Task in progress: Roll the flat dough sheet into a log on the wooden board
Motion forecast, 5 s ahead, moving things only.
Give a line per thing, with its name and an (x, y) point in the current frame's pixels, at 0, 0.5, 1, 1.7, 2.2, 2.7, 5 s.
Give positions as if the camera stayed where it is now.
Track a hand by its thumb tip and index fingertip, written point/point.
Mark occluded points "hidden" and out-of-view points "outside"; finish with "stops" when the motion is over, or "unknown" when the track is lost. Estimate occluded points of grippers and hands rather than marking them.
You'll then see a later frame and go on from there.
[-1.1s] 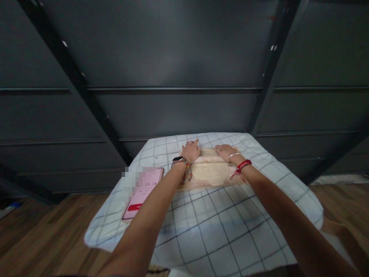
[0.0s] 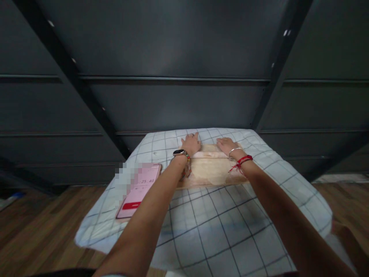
wooden rolling pin: (210, 155) (211, 156) (212, 158) (210, 155) (210, 157) hidden (212, 162)
left hand: (199, 142)/(198, 132) (199, 145)/(201, 134) (199, 148)/(201, 135) stops

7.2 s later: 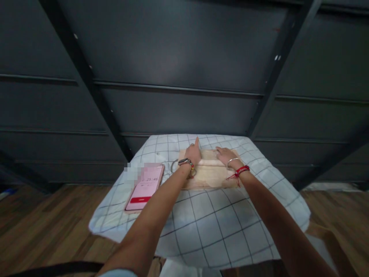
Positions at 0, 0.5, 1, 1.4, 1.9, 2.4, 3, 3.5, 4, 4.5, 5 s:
wooden rolling pin: (211, 162) (211, 167) (213, 165) (211, 167) (212, 169) (212, 169) (211, 169) (211, 166) (210, 170) (211, 167) (212, 168)
left hand: (196, 152)/(197, 137) (198, 157)/(202, 143) (195, 152)/(193, 139) (194, 154)/(194, 140) (195, 157)/(197, 141) (194, 159)/(197, 142) (194, 158)/(198, 141) (194, 158)/(196, 142) (193, 160)/(199, 146) (193, 157)/(197, 144) (196, 151)/(197, 140)

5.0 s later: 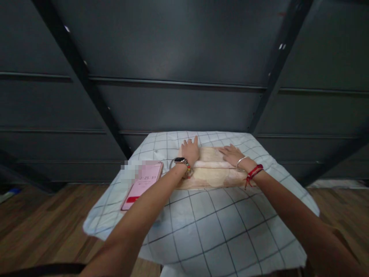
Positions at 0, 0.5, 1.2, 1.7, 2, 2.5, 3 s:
left hand: (196, 148)/(197, 136) (196, 153)/(198, 139) (195, 156)/(200, 140) (195, 154)/(198, 139) (196, 154)/(198, 139) (197, 155)/(197, 139) (198, 156)/(199, 140)
right hand: (225, 156)/(219, 149) (224, 159)/(218, 149) (227, 163)/(220, 154) unknown

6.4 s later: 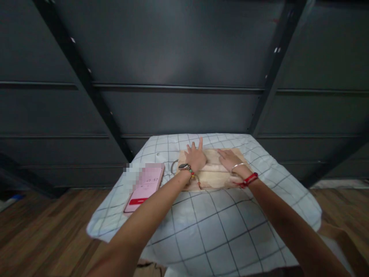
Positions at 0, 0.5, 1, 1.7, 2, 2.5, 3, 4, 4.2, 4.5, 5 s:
wooden rolling pin: (214, 168) (215, 180) (217, 180) (217, 182) (218, 180) (217, 173) (217, 175) (216, 173) (215, 170) stops
left hand: (206, 156)/(203, 146) (203, 173)/(204, 154) (205, 171)/(206, 153) (216, 192)/(217, 158) (218, 186)/(216, 155) (217, 180)/(213, 150) (217, 187)/(214, 153) (205, 160)/(203, 148) (205, 156)/(201, 145) (206, 159)/(204, 145) (206, 158)/(204, 147)

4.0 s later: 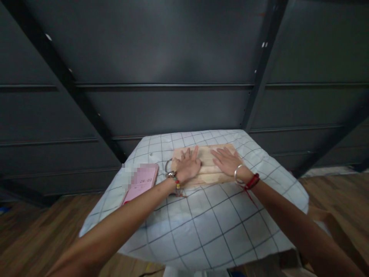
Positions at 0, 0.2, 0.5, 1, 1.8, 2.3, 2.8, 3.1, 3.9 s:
wooden rolling pin: (210, 169) (209, 167) (210, 167) (210, 165) (211, 167) (212, 168) (209, 164) (206, 160) (207, 161)
left hand: (199, 158)/(196, 146) (198, 154)/(194, 143) (199, 156)/(198, 143) (200, 156)/(198, 144) (202, 159)/(204, 154) (203, 160)/(205, 155) unknown
right hand: (214, 159)/(211, 151) (214, 155)/(211, 148) (215, 157)/(212, 149) (217, 157)/(213, 148) (214, 156)/(208, 155) (215, 158)/(210, 157) (215, 153)/(211, 150) (213, 148)/(209, 147) (216, 151)/(213, 147)

